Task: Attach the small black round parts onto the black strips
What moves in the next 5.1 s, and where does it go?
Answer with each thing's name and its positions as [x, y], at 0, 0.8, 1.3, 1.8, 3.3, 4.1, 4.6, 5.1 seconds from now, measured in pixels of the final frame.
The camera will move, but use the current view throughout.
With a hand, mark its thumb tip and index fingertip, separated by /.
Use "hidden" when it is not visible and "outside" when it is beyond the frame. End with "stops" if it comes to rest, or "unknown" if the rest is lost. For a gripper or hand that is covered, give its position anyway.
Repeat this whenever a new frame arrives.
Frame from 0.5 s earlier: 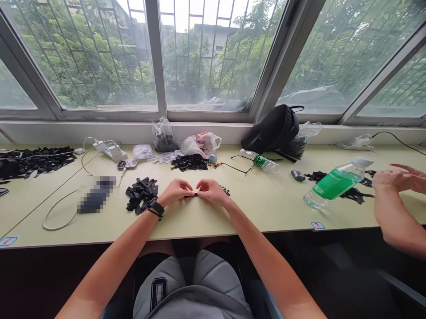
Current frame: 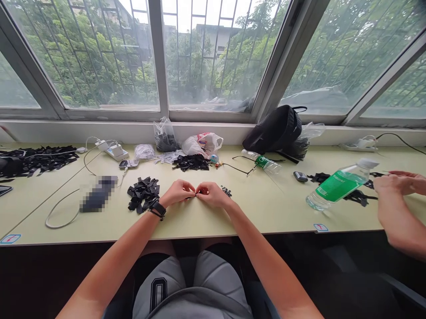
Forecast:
black strip: [195, 194] [195, 194] [191, 195] [192, 195] [192, 184] [195, 192] [195, 191] [197, 189]
small black round part: hidden hidden hidden hidden [206, 192] [198, 185] [197, 185] hidden
left hand: [197, 195]/[196, 196] [197, 195]/[197, 194] [199, 192]/[199, 187] [199, 190]/[198, 192] [193, 182]/[191, 185] [200, 188]/[199, 190] [198, 186]/[199, 189] [199, 183]/[200, 188]
right hand: [199, 196]/[197, 196] [198, 196]/[197, 196] [197, 193]/[197, 193] [196, 188]/[198, 190] [206, 193]/[208, 194] [197, 185]/[199, 187] stops

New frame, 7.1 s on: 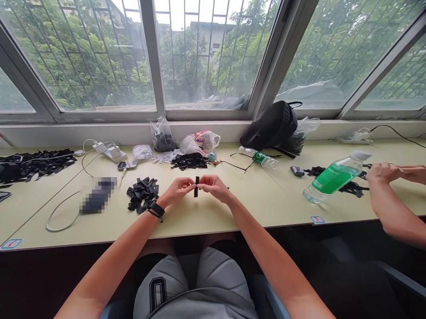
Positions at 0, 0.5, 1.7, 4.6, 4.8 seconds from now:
left hand: [198, 186]/[197, 190] [199, 185]/[199, 185] [190, 186]/[191, 186] [185, 185]/[183, 189] [185, 180]/[187, 185]
right hand: [197, 186]/[200, 189] [198, 183]/[199, 183] [196, 191]/[191, 190] unknown

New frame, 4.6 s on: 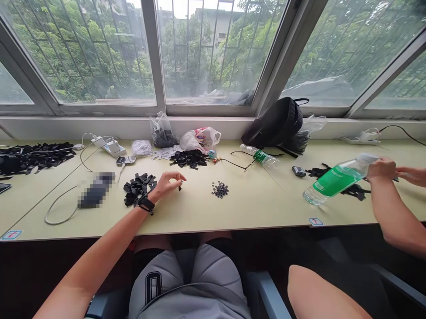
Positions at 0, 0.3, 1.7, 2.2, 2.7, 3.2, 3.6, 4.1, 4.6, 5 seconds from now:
black strip: [180, 185] [184, 179] [188, 185] [183, 182] [184, 182] [189, 183] [190, 187] stops
small black round part: hidden hidden [224, 189] [192, 191] [191, 190] [191, 190] [191, 190] hidden hidden hidden
left hand: [183, 183]/[181, 187] [183, 177]/[185, 182] [187, 185]/[191, 181] [185, 181]/[186, 177] [187, 181]/[187, 174] [190, 184]/[189, 179] [189, 187]/[187, 182] [189, 189]/[188, 184] [191, 193]/[193, 189] [192, 196]/[196, 192]

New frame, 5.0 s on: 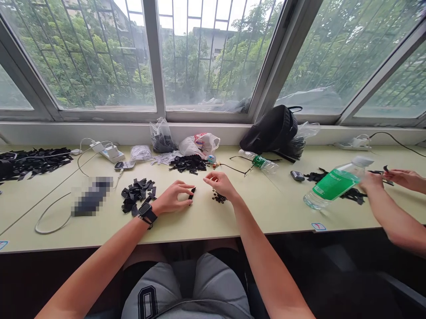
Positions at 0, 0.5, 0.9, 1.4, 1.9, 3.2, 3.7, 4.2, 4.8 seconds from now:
small black round part: hidden hidden [213, 191] [208, 187] [194, 188] hidden hidden hidden hidden
right hand: [204, 180]/[205, 183] [214, 191]/[215, 192] [213, 191]/[213, 192] [209, 188]/[208, 190] [197, 190]/[195, 185] [196, 200]/[190, 189] [197, 198]/[192, 193] [197, 199]/[194, 197] [196, 204]/[195, 207]

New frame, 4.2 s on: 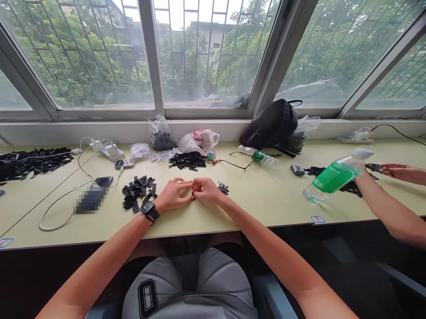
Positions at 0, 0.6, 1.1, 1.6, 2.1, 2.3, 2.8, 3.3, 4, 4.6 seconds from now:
left hand: [193, 198]/[197, 188] [192, 198]/[196, 187] [192, 193]/[193, 192] [197, 195]/[196, 182] [194, 194]/[200, 193] [193, 195]/[202, 195] [197, 196]/[199, 194] [191, 190]/[196, 189] [194, 192]/[202, 188] [193, 188]/[199, 185]
right hand: [198, 195]/[194, 192] [196, 200]/[195, 203] [198, 197]/[190, 194] [198, 186]/[199, 181] [198, 187]/[194, 184] [198, 185]/[191, 188] [199, 186]/[197, 186] [198, 192]/[197, 189] [196, 192]/[193, 187] [197, 189]/[197, 187]

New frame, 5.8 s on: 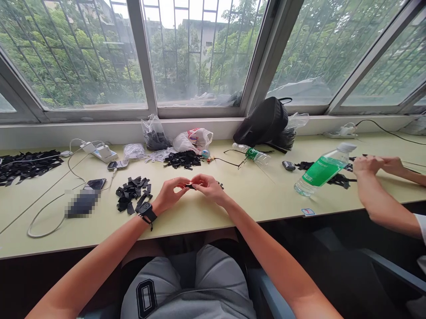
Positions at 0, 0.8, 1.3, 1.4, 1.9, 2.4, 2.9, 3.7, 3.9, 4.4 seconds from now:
black strip: [190, 186] [196, 187] [187, 172] stops
black strip: hidden hidden hidden hidden hidden [140, 195] [169, 177] [184, 179] [185, 180] [185, 184]
small black round part: hidden hidden hidden hidden hidden hidden [208, 191] [196, 193] [186, 191] [186, 191]
left hand: [190, 189]/[191, 184] [188, 185]/[187, 181] [185, 187]/[184, 190] [185, 189]/[183, 193] [141, 194]/[140, 196] [142, 194]/[138, 197] [172, 174]/[172, 178] [183, 180]/[182, 176] [183, 180]/[182, 178] [184, 184]/[183, 182]
right hand: [193, 187]/[192, 185] [199, 185]/[194, 187] [207, 169]/[204, 170] [208, 170]/[204, 172] [211, 185]/[209, 183] [210, 184]/[210, 183] [210, 192]/[210, 190] [198, 195]/[197, 195] [190, 185]/[190, 184] [187, 183]/[192, 187]

